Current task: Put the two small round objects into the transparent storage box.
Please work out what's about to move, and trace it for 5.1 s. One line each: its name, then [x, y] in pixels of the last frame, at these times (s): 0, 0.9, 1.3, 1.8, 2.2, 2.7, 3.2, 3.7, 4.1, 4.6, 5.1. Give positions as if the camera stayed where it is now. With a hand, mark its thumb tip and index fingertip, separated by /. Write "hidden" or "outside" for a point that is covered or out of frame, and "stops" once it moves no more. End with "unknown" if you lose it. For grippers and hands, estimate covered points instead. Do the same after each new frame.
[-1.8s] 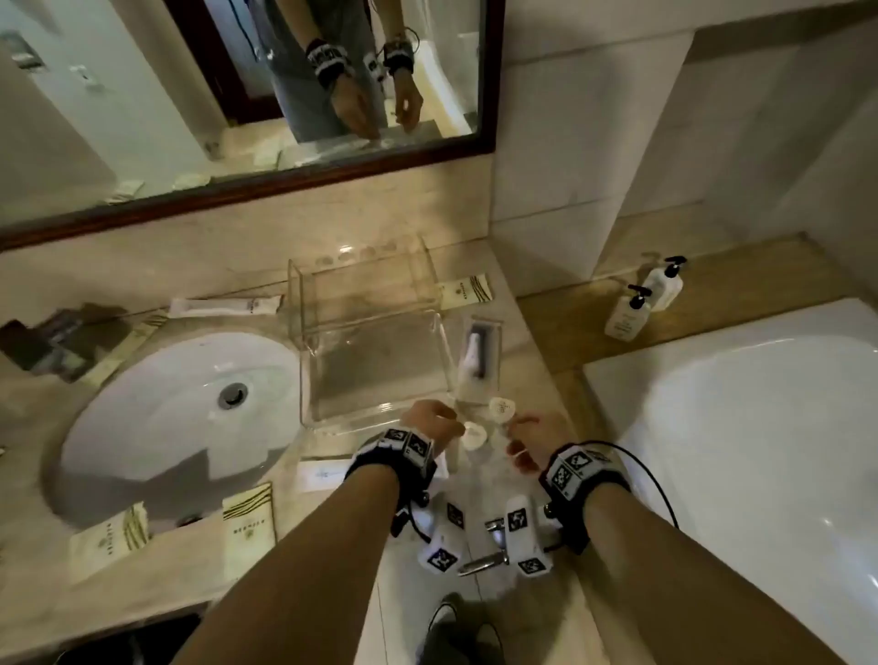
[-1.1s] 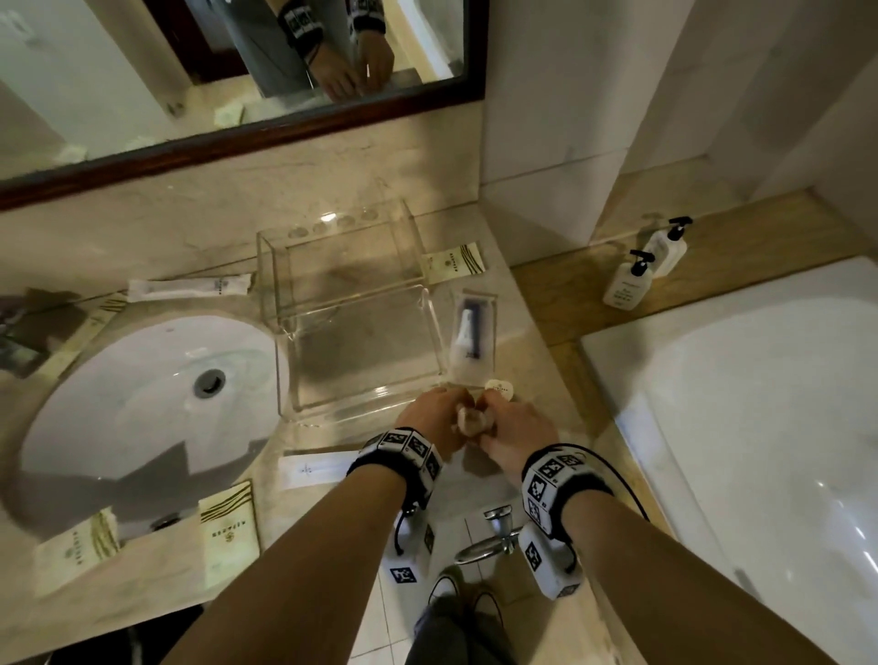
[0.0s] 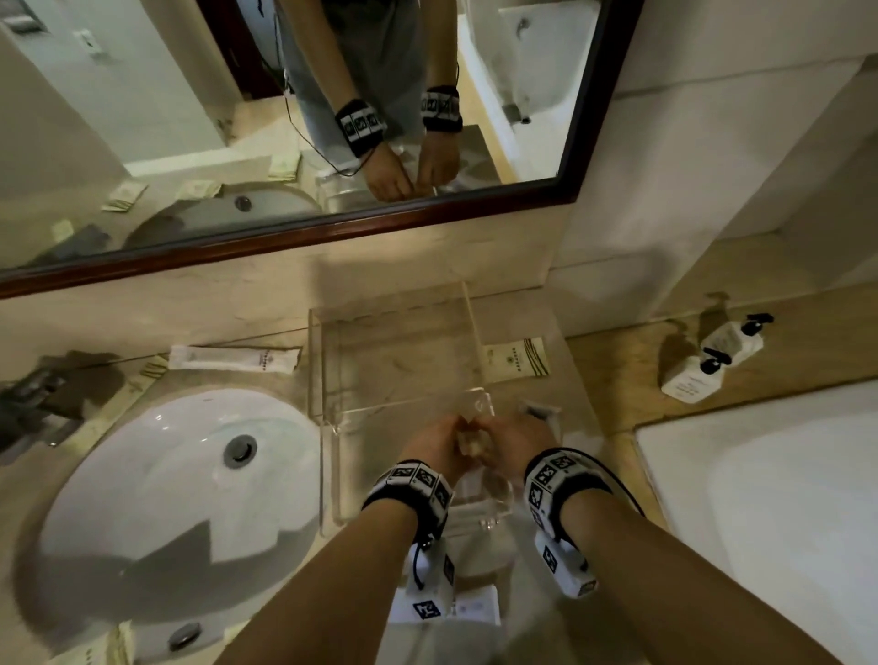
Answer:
small round white soap: [471, 441] [468, 413] stops
small round white soap: [567, 534] [567, 534] [567, 534] [567, 534] [562, 534] [564, 512] [444, 446] [440, 428] [440, 420] stops
dark comb in clear wrapper: [540, 414] [540, 414] [540, 414] [540, 414] [540, 414] [540, 414] [540, 414] [540, 414] [540, 414] [542, 430] [543, 447]
left hand: [477, 445]/[467, 429] [466, 431]/[453, 405] [478, 437]/[458, 419] [533, 496]/[520, 469] [557, 556]/[562, 510] [570, 525]/[567, 500] [440, 450]/[437, 436] [438, 435]/[436, 423] [436, 436]/[427, 411] [441, 441]/[434, 429] [546, 456]/[527, 437]
right hand: [474, 444]/[473, 435] [481, 423]/[482, 402] [514, 426]/[503, 406] [574, 496]/[569, 483] [577, 567]/[590, 546] [571, 529]/[577, 512] [433, 455]/[448, 440] [446, 434]/[451, 429] [447, 428]/[450, 409] [490, 406]/[495, 392] [567, 451]/[576, 470]

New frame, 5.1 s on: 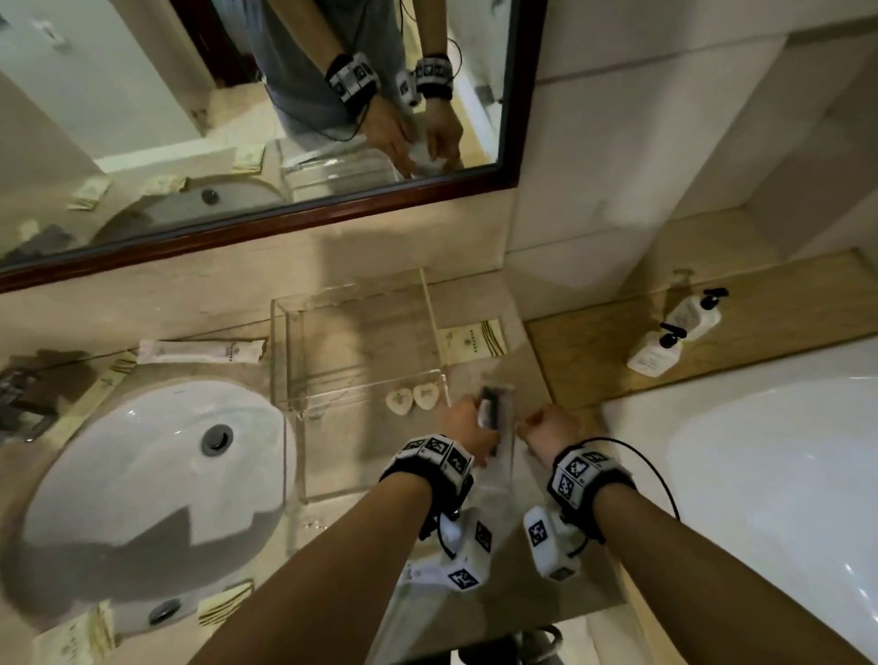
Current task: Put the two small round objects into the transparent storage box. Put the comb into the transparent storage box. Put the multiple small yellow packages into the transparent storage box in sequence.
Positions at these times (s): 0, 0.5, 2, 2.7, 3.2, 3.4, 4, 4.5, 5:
dark comb in clear wrapper: [494, 422] [496, 417] [353, 462] [355, 461] [346, 460] [348, 459] hidden hidden hidden
left hand: [495, 430]/[479, 414] [499, 441]/[481, 416] [316, 464]/[310, 473] [310, 463]/[301, 474] [306, 463]/[298, 475] [316, 453]/[307, 449] [467, 350]/[464, 337] [461, 339]/[457, 318] [475, 339]/[464, 328]
right hand: [517, 426]/[525, 443] [501, 412]/[506, 438] [395, 436]/[405, 431] [390, 442]/[394, 424] [381, 447]/[379, 429] [382, 444]/[379, 429] [515, 366]/[527, 363] [492, 346]/[505, 339] [503, 342]/[511, 342]

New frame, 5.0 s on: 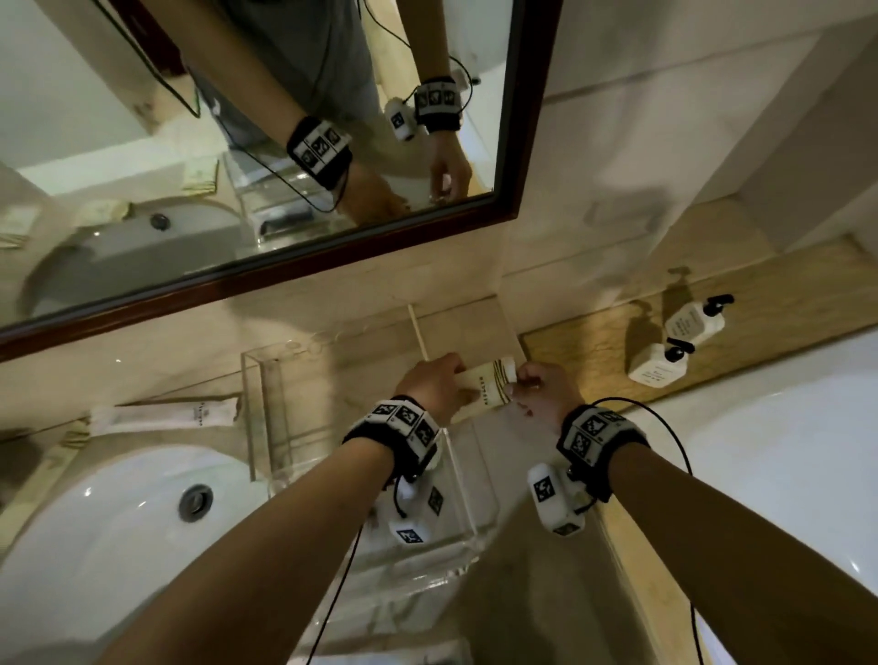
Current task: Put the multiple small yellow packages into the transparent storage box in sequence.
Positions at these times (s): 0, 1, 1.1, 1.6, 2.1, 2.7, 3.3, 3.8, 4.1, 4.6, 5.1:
small yellow striped packet: [484, 385] [408, 467] [409, 466] [411, 460] [423, 454] stops
small yellow striped packet: outside outside outside outside outside outside outside outside [230, 608] [313, 509] [316, 495]
left hand: [477, 391]/[463, 376] [381, 469]/[374, 469] [379, 465]/[372, 465] [383, 458]/[372, 467] [256, 519]/[251, 531] outside outside outside [199, 620]/[206, 607] [276, 521]/[283, 525] [280, 509]/[281, 507]
right hand: [508, 389]/[518, 392] [437, 474]/[449, 489] [438, 471]/[447, 484] [435, 463]/[442, 472] [301, 510]/[312, 529] outside outside outside [264, 596]/[264, 619] [347, 496]/[356, 519] [353, 486]/[356, 489]

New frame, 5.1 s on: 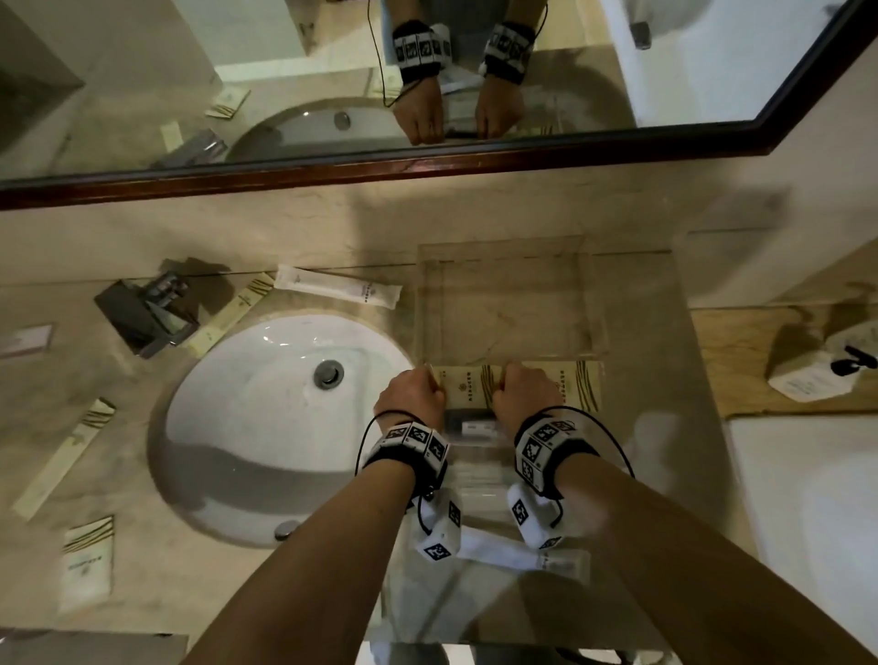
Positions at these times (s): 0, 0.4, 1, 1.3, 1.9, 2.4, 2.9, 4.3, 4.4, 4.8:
small yellow striped packet: [468, 385] [451, 393] [451, 393] [451, 393] [451, 393] [451, 393] hidden hidden hidden hidden
small yellow striped packet: [86, 562] [86, 562] [86, 562] [84, 559] [113, 538] [307, 450] [456, 396] [463, 392] stops
left hand: [437, 387]/[434, 387] [427, 383]/[420, 385] [78, 550]/[72, 554] [76, 578]/[40, 576] [98, 559]/[91, 541] [273, 447]/[275, 456] [427, 385]/[422, 395] [262, 465]/[256, 482] [268, 489]/[259, 503] [281, 577]/[276, 580]
right hand: [504, 387]/[507, 390] [465, 377]/[476, 386] [143, 516]/[164, 515] [74, 557]/[77, 524] [99, 520]/[118, 512] [329, 442]/[328, 447] [487, 391]/[493, 408] [343, 439]/[354, 450] [346, 464]/[357, 471] [369, 563]/[374, 574]

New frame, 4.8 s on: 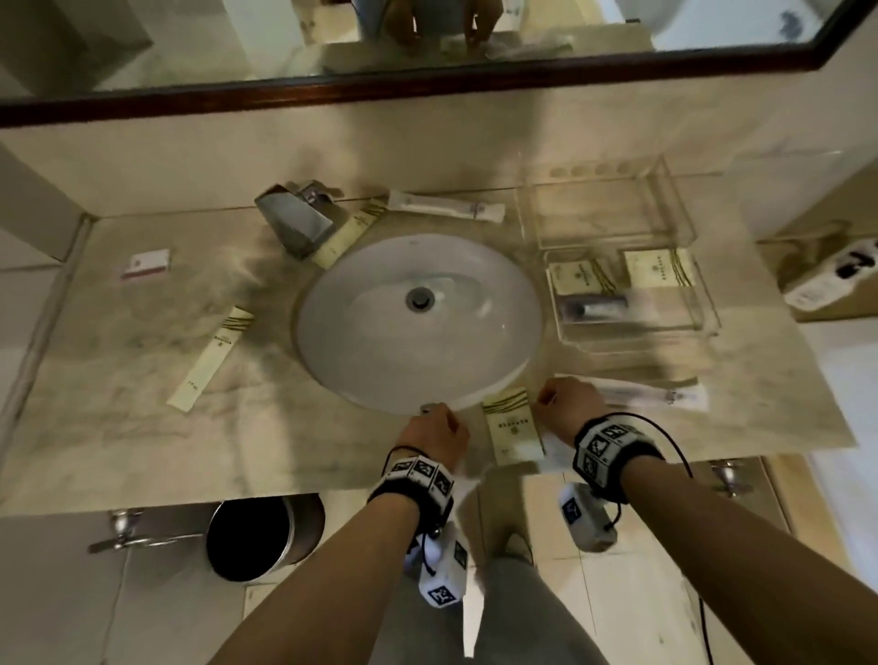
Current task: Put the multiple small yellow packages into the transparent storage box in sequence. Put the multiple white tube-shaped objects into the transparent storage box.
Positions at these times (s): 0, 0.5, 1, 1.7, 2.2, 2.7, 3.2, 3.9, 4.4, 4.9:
small yellow striped packet: [513, 426] [518, 427] [526, 418] [597, 310] [591, 266] stops
long white tube-shaped packet: [446, 207] [446, 207] [446, 207] [446, 207] [446, 207] [446, 207] [446, 207] [455, 213] [456, 211] [564, 255]
left hand: [462, 421]/[453, 428] [507, 429]/[486, 429] [508, 422]/[501, 408] [576, 299]/[559, 302] [566, 256]/[558, 262] [556, 253]/[549, 255] [433, 235]/[425, 234] [424, 211]/[429, 197] [429, 216]/[419, 203] [526, 266]/[511, 253]
right hand: [538, 402]/[540, 413] [535, 434]/[536, 446] [544, 403]/[542, 402] [624, 304]/[637, 318] [609, 259]/[625, 271] [599, 240]/[611, 251] [508, 218]/[511, 216] [486, 213]/[492, 205] [501, 205]/[497, 197] [615, 258]/[620, 251]

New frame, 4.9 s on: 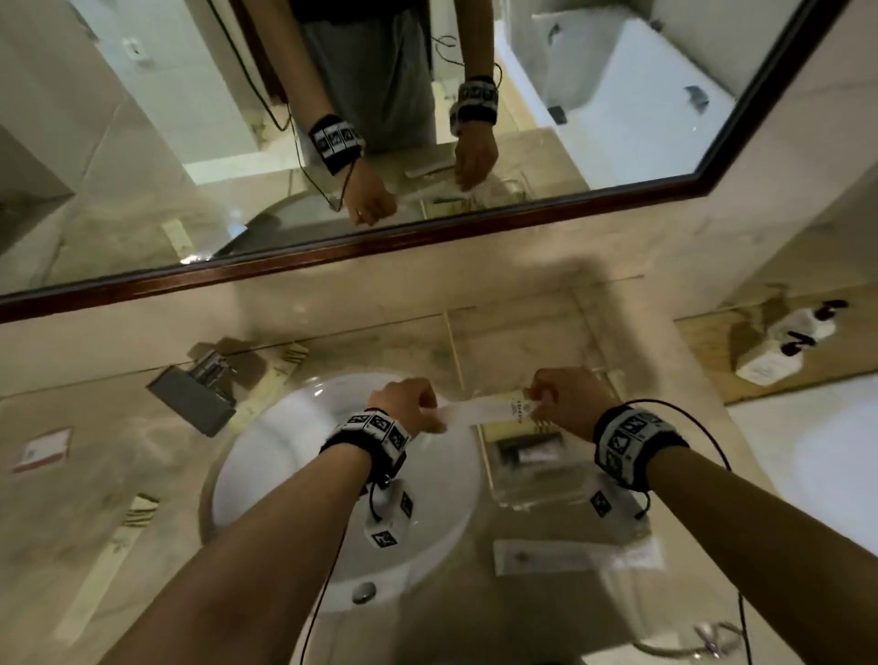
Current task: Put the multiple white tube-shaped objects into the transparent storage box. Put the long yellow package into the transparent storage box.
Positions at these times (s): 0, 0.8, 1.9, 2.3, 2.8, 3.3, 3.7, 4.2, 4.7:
long white tube-shaped packet: [483, 410] [570, 470] [562, 468] [562, 468] [562, 468] hidden hidden hidden hidden
long white tube-shaped packet: [578, 555] [578, 555] [578, 555] [561, 554] [571, 502] [568, 465] [551, 469] stops
long yellow striped packet: [106, 569] [106, 569] [106, 569] [106, 569] [106, 569] [106, 569] [106, 569] [106, 569] [129, 549]
left hand: [445, 427]/[429, 410] [519, 476]/[513, 469] [480, 524]/[467, 530] [512, 552]/[488, 548] [510, 500]/[501, 507] [507, 468]/[498, 477] [495, 447]/[480, 454] [227, 522]/[228, 535] [93, 585]/[70, 571]
right hand: [535, 413]/[539, 405] [612, 446]/[609, 447] [664, 512]/[663, 514] [635, 543]/[635, 547] [646, 498]/[647, 508] [632, 444]/[650, 463] [601, 426]/[614, 433] [334, 467]/[346, 475] [149, 515]/[154, 510]

